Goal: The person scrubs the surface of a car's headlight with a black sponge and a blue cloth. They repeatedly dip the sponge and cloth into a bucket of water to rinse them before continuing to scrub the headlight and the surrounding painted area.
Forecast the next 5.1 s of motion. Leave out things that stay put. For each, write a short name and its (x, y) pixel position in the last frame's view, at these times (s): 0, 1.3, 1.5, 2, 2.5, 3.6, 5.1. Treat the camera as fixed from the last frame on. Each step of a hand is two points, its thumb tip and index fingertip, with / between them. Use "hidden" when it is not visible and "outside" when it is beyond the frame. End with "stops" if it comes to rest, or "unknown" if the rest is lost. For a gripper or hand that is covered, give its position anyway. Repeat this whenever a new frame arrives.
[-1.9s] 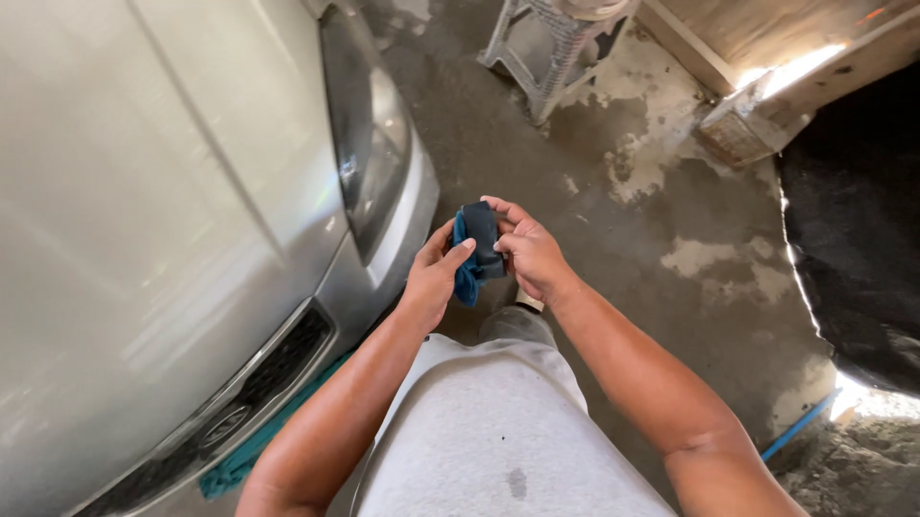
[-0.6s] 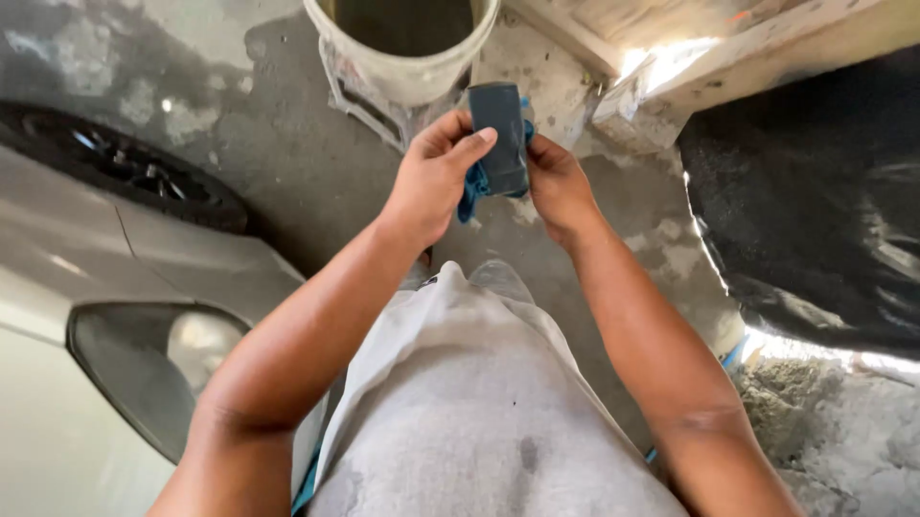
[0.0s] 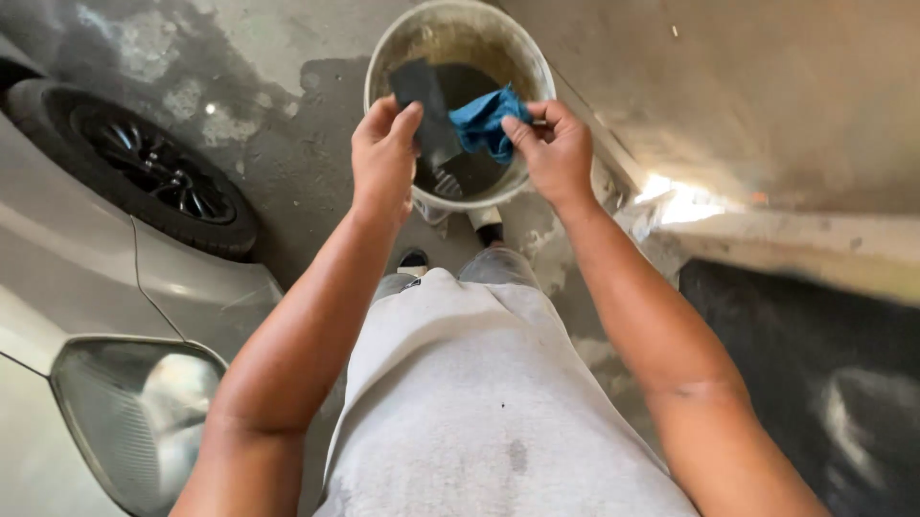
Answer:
black sponge pad: (425, 111) (427, 140) (445, 105) (429, 148) (433, 156) (440, 175) (495, 124)
small blue cloth: (489, 122) (494, 80) (512, 75) (472, 130) (480, 131) (465, 132) (467, 70)
left hand: (417, 108)/(420, 98) (427, 150)/(417, 145) (453, 122)/(446, 116) (432, 153)/(423, 151) (437, 163)/(426, 161) (438, 175)/(429, 174) (471, 103)/(467, 88)
right hand: (509, 118)/(514, 116) (544, 38)/(529, 49) outside (462, 79)/(470, 65) (487, 119)/(485, 106) (491, 145)/(470, 115) (471, 70)/(473, 51)

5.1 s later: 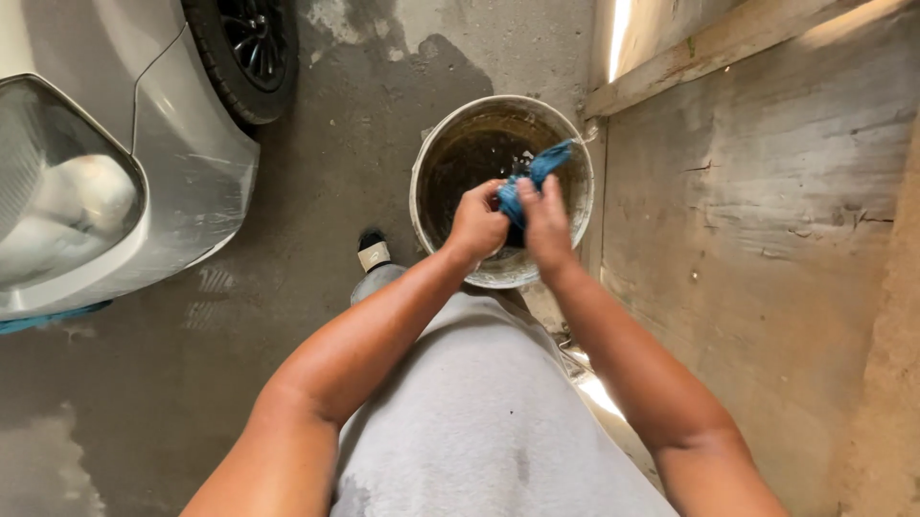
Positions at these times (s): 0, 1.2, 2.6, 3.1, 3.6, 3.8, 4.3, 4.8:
black sponge pad: (515, 234) (374, 174) (141, 210) (108, 217) (206, 214) (203, 196) (199, 184) (154, 186)
small blue cloth: (529, 181) (359, 138) outside (48, 150) (48, 239) (78, 237) (142, 235) (19, 184)
left hand: (511, 204)/(518, 191) (373, 169)/(378, 155) (132, 214)/(134, 216) (106, 220)/(107, 222) (204, 215)/(206, 223) (201, 196)/(205, 206) (202, 186)/(203, 199) (155, 180)/(162, 198)
right hand: (530, 186)/(545, 172) (344, 130)/(360, 122) (18, 207)/outside (49, 127)/(25, 150) (49, 233)/(39, 255) (135, 160)/(138, 174) (149, 216)/(145, 223) outside/(10, 176)

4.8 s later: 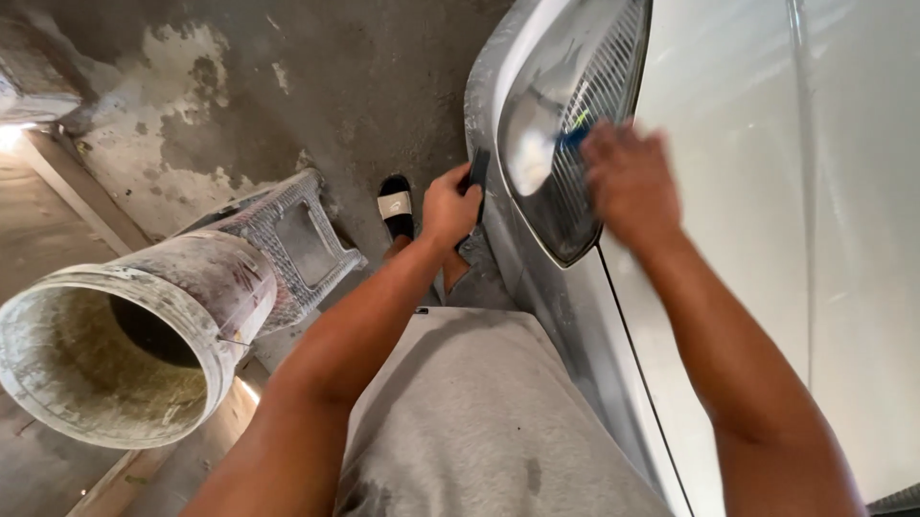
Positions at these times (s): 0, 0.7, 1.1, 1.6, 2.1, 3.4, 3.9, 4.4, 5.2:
black sponge pad: (479, 175) (542, 181) (532, 177) (539, 198) (540, 177) (518, 94) (524, 86) (533, 82) (585, 179)
small blue cloth: (576, 136) (650, 80) (650, 81) (649, 77) stops
left hand: (475, 186)/(471, 163) (576, 201)/(524, 172) (532, 199)/(520, 174) (554, 222)/(533, 192) (541, 201)/(529, 171) (509, 116)/(512, 89) (516, 105)/(518, 78) (527, 111)/(528, 84) (564, 220)/(584, 177)
right hand: (591, 174)/(587, 140) (635, 130)/(648, 92) stops

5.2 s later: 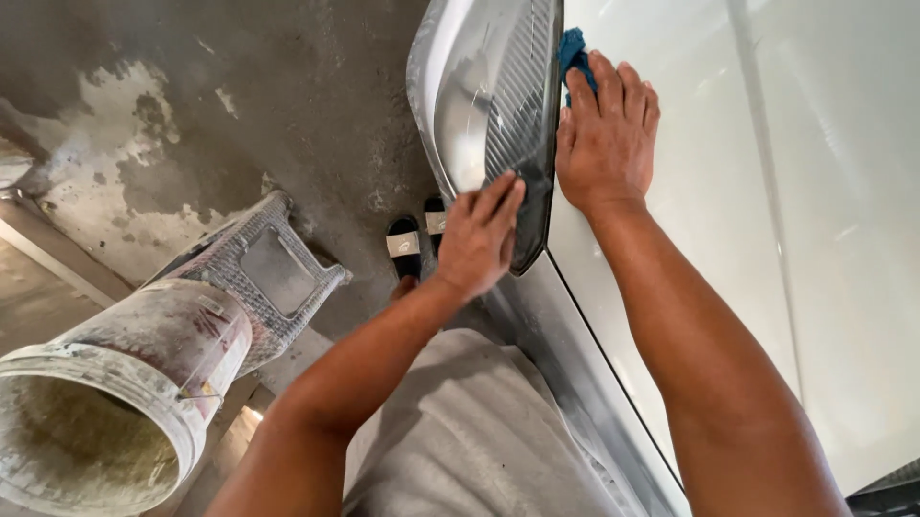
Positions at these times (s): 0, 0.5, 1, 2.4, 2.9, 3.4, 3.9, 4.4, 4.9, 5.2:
black sponge pad: (523, 181) (520, 185) (528, 185) (494, 83) (484, 63) (502, 83) (527, 76) (526, 107) (494, 106) (482, 31)
small blue cloth: (574, 55) (571, 56) (576, 51) (572, 53) (572, 52) (575, 53) (576, 54) (575, 55) (573, 52) outside
left hand: (510, 227)/(519, 180) (503, 220)/(511, 177) (511, 230)/(523, 186) (492, 126)/(488, 81) (474, 98)/(472, 62) (492, 124)/(496, 74) (511, 131)/(517, 81) (498, 152)/(515, 99) (479, 153)/(485, 102) (464, 56)/(470, 24)
right hand: (565, 114)/(576, 73) (563, 114)/(574, 75) (566, 114)/(582, 70) (564, 115)/(577, 71) (565, 116)/(578, 73) (565, 117)/(577, 73) (565, 118)/(579, 73) (566, 123)/(581, 77) (565, 121)/(576, 76) (567, 47)/(576, 4)

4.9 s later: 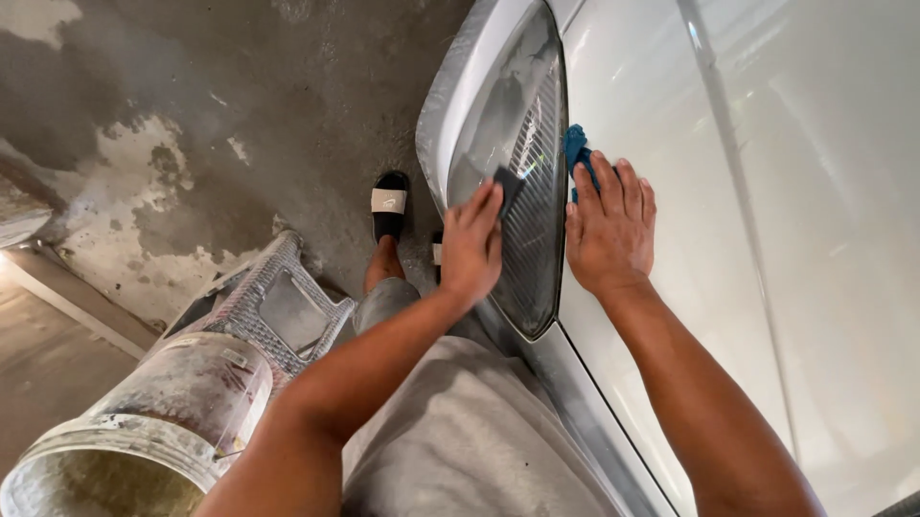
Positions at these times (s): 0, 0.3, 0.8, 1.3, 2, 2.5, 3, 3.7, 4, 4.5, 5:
black sponge pad: (505, 188) (489, 108) (479, 140) (472, 179) (462, 150) (469, 142) (502, 109) (491, 77) (510, 154) (496, 135) (473, 134)
small blue cloth: (576, 149) (569, 96) stops
left hand: (491, 229)/(496, 186) (472, 131)/(477, 102) (466, 172)/(471, 138) (462, 214)/(465, 178) (452, 175)/(453, 147) (459, 165)/(460, 140) (486, 141)/(495, 107) (479, 97)/(484, 72) (489, 185)/(501, 144) (484, 166)/(494, 132) (465, 155)/(464, 129)
right hand: (570, 209)/(580, 169) (571, 145)/(578, 107) stops

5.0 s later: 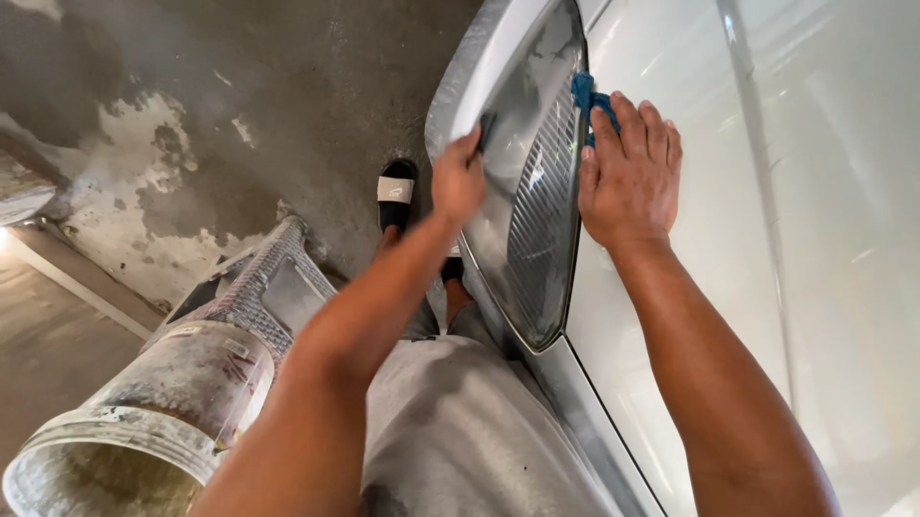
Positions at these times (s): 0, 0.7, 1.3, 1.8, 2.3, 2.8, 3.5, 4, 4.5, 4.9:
black sponge pad: (484, 132) (463, 205) (463, 218) (480, 228) (487, 235) (501, 253) (517, 262) (427, 264) (357, 237) (347, 218)
small blue cloth: (588, 96) (587, 96) (586, 97) (584, 99) (585, 96) (585, 98) (589, 105) (463, 243) (560, 134) (467, 257)
left hand: (475, 155)/(475, 127) (467, 229)/(458, 205) (477, 238)/(463, 216) (484, 257)/(477, 228) (486, 263)/(480, 234) (491, 284)/(486, 252) (515, 295)/(523, 266) (421, 259)/(420, 239) (346, 241)/(353, 217) (335, 222)/(346, 200)
right hand: (587, 152)/(598, 113) (589, 153)/(599, 111) (589, 152)/(600, 111) (587, 153)/(599, 112) (592, 154)/(600, 116) (592, 154)/(598, 118) (594, 152)/(600, 114) (485, 274)/(474, 248) (536, 184)/(547, 142) (485, 259)/(472, 231)

